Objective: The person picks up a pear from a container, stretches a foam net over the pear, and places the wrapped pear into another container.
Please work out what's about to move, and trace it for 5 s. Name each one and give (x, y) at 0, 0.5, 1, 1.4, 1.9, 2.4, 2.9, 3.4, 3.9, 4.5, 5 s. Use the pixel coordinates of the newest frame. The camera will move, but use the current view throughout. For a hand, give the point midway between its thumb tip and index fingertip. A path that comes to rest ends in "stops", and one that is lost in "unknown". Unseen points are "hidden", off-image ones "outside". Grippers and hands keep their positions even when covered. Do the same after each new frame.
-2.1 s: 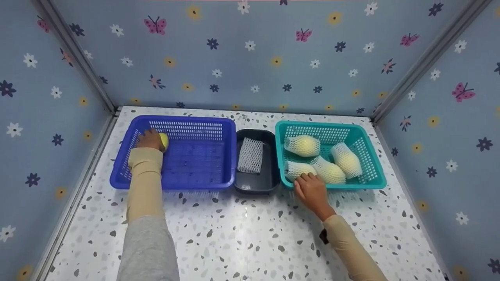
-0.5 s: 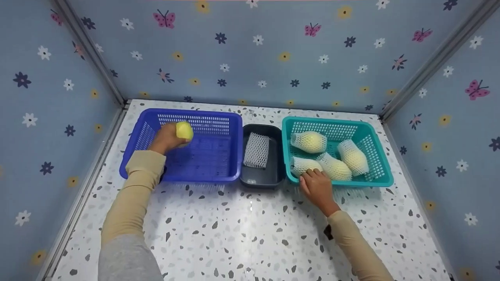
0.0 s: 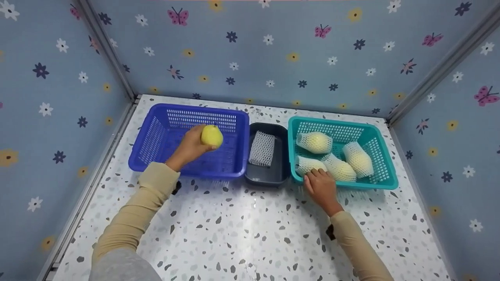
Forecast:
yellow pear: (212, 137) (242, 155) (260, 171) (266, 177) (271, 181) (269, 190) (266, 202) stops
left hand: (208, 134) (236, 149) (253, 166) (261, 171) (267, 175) (264, 186) (262, 199) (259, 196) stops
right hand: (300, 172) (300, 173) (300, 172) (291, 169) (268, 177) (265, 186) (262, 197) (260, 198) (261, 195) (263, 158) (255, 156)

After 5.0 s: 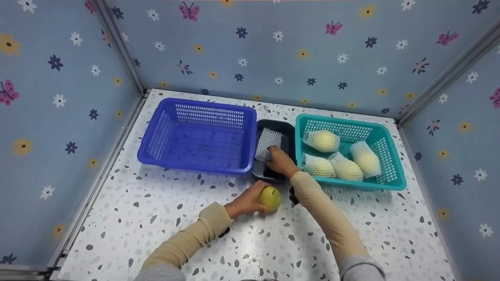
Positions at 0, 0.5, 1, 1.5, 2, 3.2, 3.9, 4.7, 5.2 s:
white foam net sleeve: (269, 145) (269, 145) (270, 145) (272, 147) (271, 147) (286, 172) (282, 178) (274, 187) (271, 192)
left hand: (263, 194) (263, 194) (263, 194) (263, 195) (263, 194) (267, 191) (257, 164) (265, 170) (266, 172)
right hand: (262, 152) (263, 153) (265, 151) (270, 151) (274, 143) (294, 167) (295, 172) (284, 169) (270, 176)

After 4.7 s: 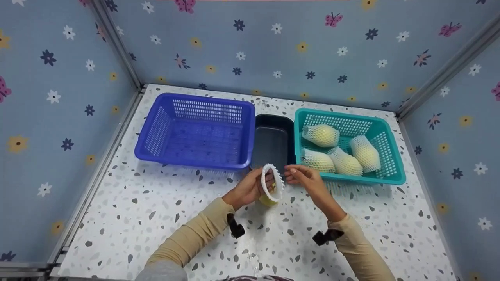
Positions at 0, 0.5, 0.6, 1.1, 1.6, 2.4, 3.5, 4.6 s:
white foam net sleeve: (272, 183) (269, 188) (267, 186) (271, 188) (274, 188) (271, 191) (270, 193) (269, 194)
left hand: (264, 166) (264, 168) (263, 170) (266, 169) (262, 171) (257, 176) (254, 179) (252, 179)
right hand: (283, 165) (269, 171) (269, 172) (270, 170) (277, 174) (272, 178) stops

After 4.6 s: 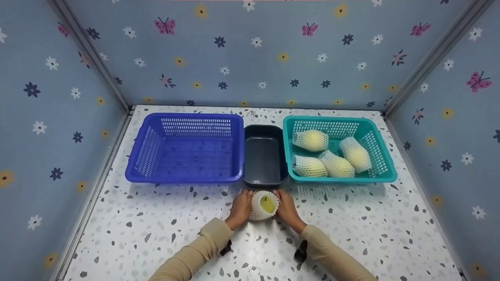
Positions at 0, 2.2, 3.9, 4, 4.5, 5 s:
yellow pear: (264, 205) (268, 203) (269, 200) (269, 200) (271, 198) (282, 180)
white foam net sleeve: (264, 205) (269, 202) (268, 198) (269, 198) (271, 196) (282, 178)
left hand: (246, 191) (253, 189) (261, 190) (261, 191) (260, 188) (256, 186)
right hand: (268, 190) (263, 189) (262, 196) (263, 196) (263, 192) (275, 176)

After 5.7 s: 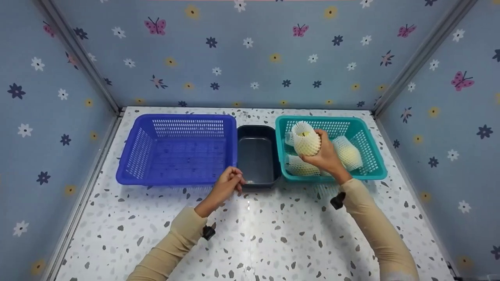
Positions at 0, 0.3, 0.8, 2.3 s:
left hand: (236, 171) (227, 161) (218, 157) unknown

